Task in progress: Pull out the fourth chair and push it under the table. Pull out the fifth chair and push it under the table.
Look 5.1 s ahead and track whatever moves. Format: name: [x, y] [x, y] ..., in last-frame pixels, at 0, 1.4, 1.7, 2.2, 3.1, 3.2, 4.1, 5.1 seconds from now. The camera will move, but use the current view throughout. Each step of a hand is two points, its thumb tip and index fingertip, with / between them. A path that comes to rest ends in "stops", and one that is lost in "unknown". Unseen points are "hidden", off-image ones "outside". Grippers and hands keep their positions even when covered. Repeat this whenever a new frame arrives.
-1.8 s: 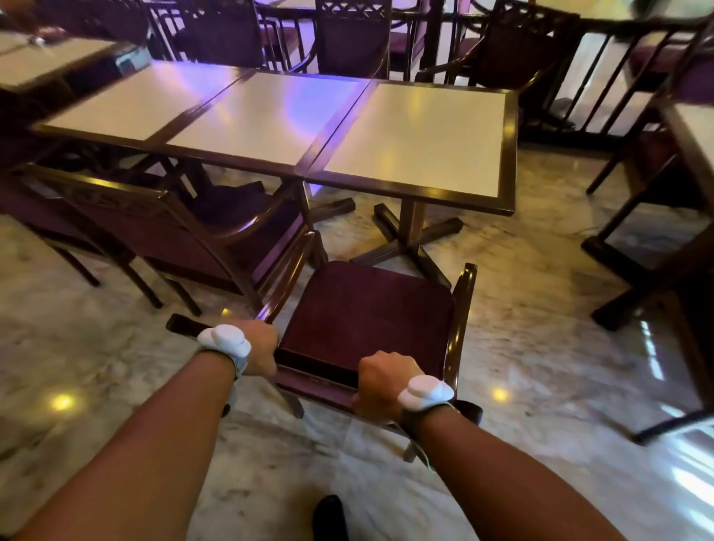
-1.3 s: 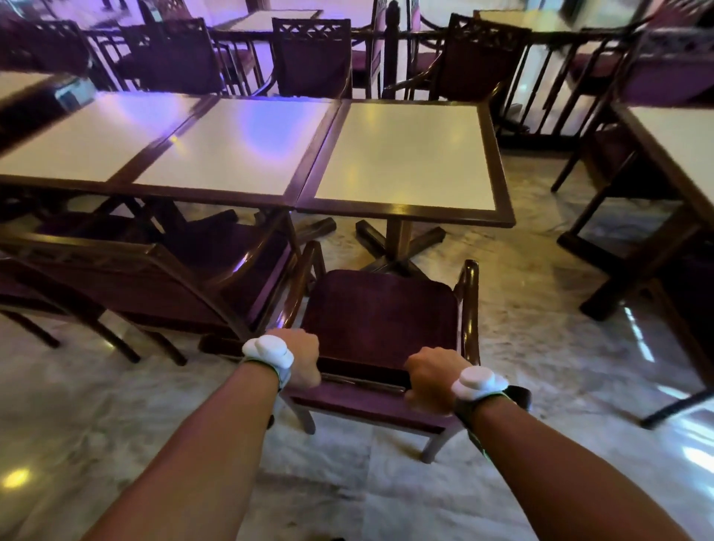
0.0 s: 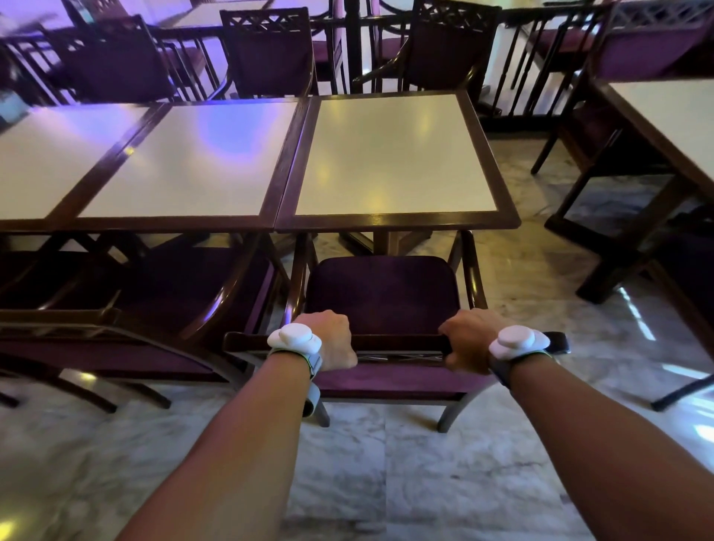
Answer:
wooden armchair with purple upholstery: [385, 323] [377, 307] [374, 305] [376, 304] [376, 313] [382, 306] [406, 285] [406, 285]
left hand: [343, 356]/[331, 357] [325, 328]/[313, 325] [328, 328]/[315, 325] [328, 331]/[316, 328] [348, 334]/[339, 323] [366, 328]/[354, 320] [584, 251]/[572, 256] [629, 90]/[621, 100]
right hand: [449, 354]/[451, 347] [423, 325]/[433, 321] [419, 325]/[429, 319] [421, 325]/[430, 321] [445, 341]/[442, 313] [457, 340]/[451, 316] [668, 258]/[656, 264] [661, 108]/[654, 108]

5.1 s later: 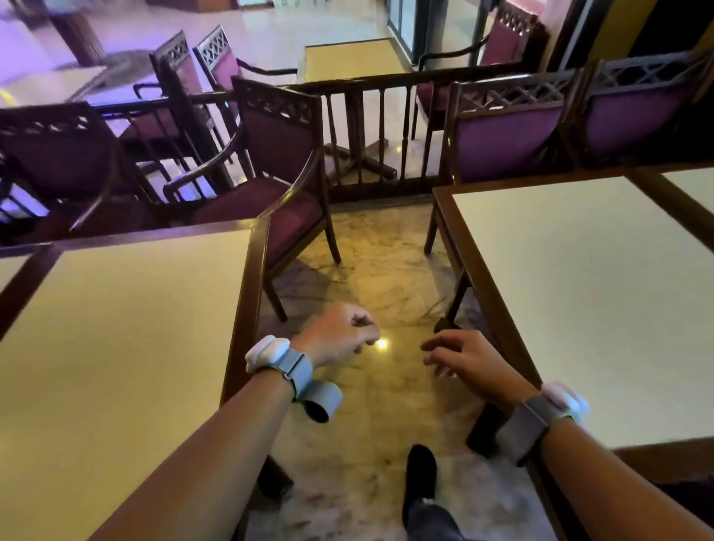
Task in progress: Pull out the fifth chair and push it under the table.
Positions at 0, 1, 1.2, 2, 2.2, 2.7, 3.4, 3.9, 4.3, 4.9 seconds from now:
wooden armchair with purple upholstery: [268, 195] [268, 195] [268, 195] [252, 194] [252, 191] [257, 171] [265, 167] [253, 169] [233, 175] [211, 162]
left hand: [379, 326]/[376, 331] [319, 136]/[320, 139] [319, 113]/[320, 116] [286, 82]/[274, 104] [278, 88]/[274, 97] [286, 81]/[276, 106] [288, 95]/[288, 112] [273, 104]/[274, 122] [250, 114]/[250, 131] [225, 113]/[233, 119]
right hand: [433, 352]/[424, 348] [372, 143]/[368, 145] [371, 124]/[367, 127] [312, 73]/[307, 77] [293, 71]/[286, 75] [277, 87]/[260, 90] [262, 88]/[258, 94] [243, 97]/[240, 105] [216, 108]/[213, 115] [190, 114]/[185, 123]

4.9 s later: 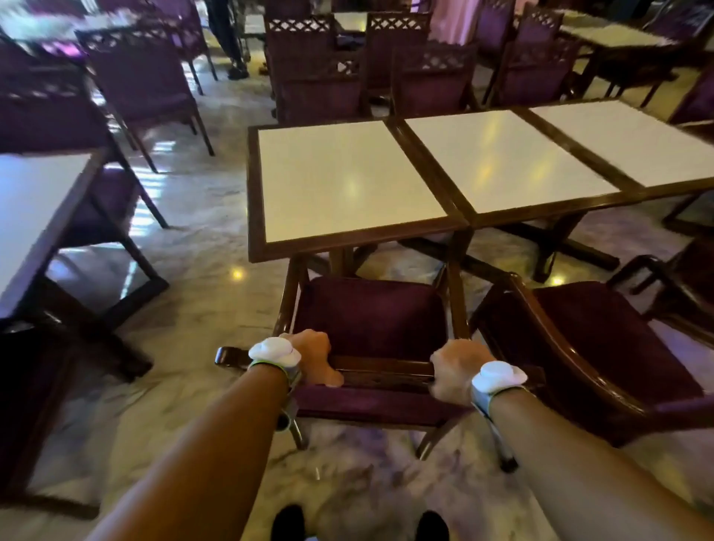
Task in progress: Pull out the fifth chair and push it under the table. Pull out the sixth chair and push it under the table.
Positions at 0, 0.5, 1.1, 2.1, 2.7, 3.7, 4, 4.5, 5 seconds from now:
wooden armchair with purple upholstery: [374, 346] [382, 335] [382, 316] [378, 318] [381, 315] [387, 319] stops
wooden armchair with purple upholstery: [591, 351] [591, 351] [591, 351] [591, 351] [591, 351] [591, 351] [604, 332] [603, 338] [571, 315]
left hand: [343, 381]/[320, 366] [394, 373]/[369, 366] [393, 340]/[374, 337] [392, 340]/[376, 342] [417, 323]/[393, 317] outside outside outside outside/[707, 319]
right hand: [435, 379]/[442, 371] [473, 351]/[472, 343] [471, 316]/[470, 314] [472, 311]/[468, 311] [473, 313]/[467, 302] outside outside outside outside

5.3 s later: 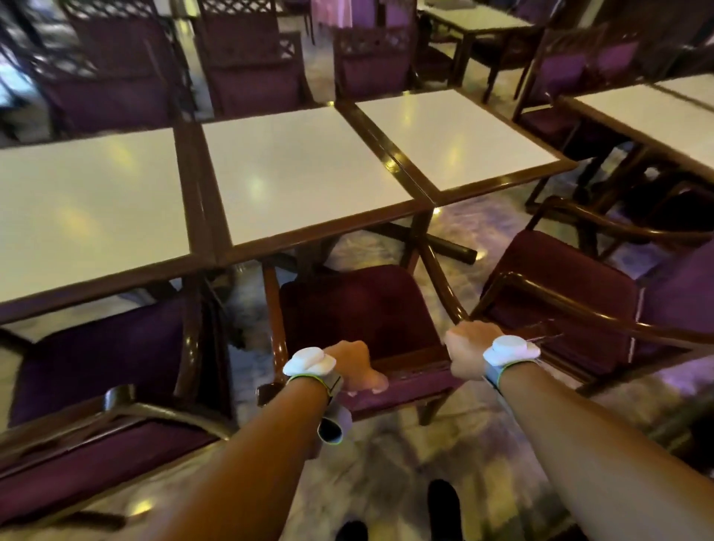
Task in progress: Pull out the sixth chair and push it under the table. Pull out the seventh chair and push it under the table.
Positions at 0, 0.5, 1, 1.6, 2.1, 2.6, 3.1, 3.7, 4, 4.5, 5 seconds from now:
wooden armchair with purple upholstery: [363, 335] [366, 325] [370, 319] [361, 304] [358, 303] [360, 303] [359, 303] [374, 303] [406, 297] stops
wooden armchair with purple upholstery: [580, 301] [580, 301] [580, 301] [580, 301] [580, 301] [580, 301] [580, 301] [580, 301] [580, 301] [580, 301] [591, 280]
left hand: [379, 387]/[364, 385] [385, 370]/[368, 373] [406, 357]/[381, 355] [388, 330]/[368, 326] [385, 330]/[364, 327] [384, 329]/[366, 328] [383, 329]/[368, 326] [438, 274]/[407, 292] [538, 248]/[521, 251] outside outside
right hand: [460, 359]/[455, 354] [461, 341]/[457, 344] [467, 322]/[459, 323] [448, 298]/[441, 298] [444, 298]/[442, 297] [443, 298]/[444, 291] [445, 299]/[455, 293] [505, 296]/[493, 285] [610, 327]/[600, 326] outside outside

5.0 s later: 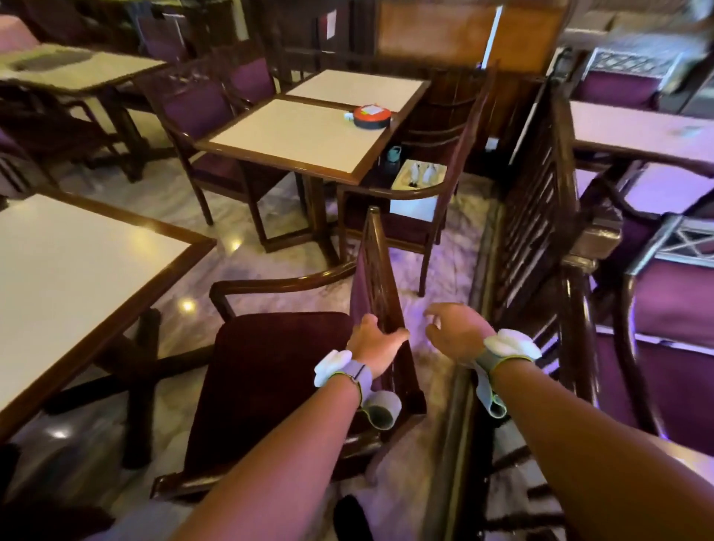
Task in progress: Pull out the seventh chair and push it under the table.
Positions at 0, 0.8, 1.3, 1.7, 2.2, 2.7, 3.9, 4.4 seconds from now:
wooden armchair with purple upholstery: [296, 368] [306, 352] [278, 351] [245, 381] [235, 385] [223, 380] [191, 375] [191, 376]
left hand: [412, 327]/[382, 323] [404, 327]/[382, 318] [366, 351]/[356, 333] [307, 391]/[286, 380] [276, 411]/[254, 414] [244, 417]/[220, 431] [193, 418]/[171, 433] [190, 421]/[171, 432]
right hand: [431, 323]/[423, 312] [389, 267]/[375, 268] [357, 277]/[353, 282] [320, 319]/[312, 309] [311, 329]/[308, 320] [286, 339]/[277, 326] [244, 339]/[245, 325] [247, 342]/[255, 327]

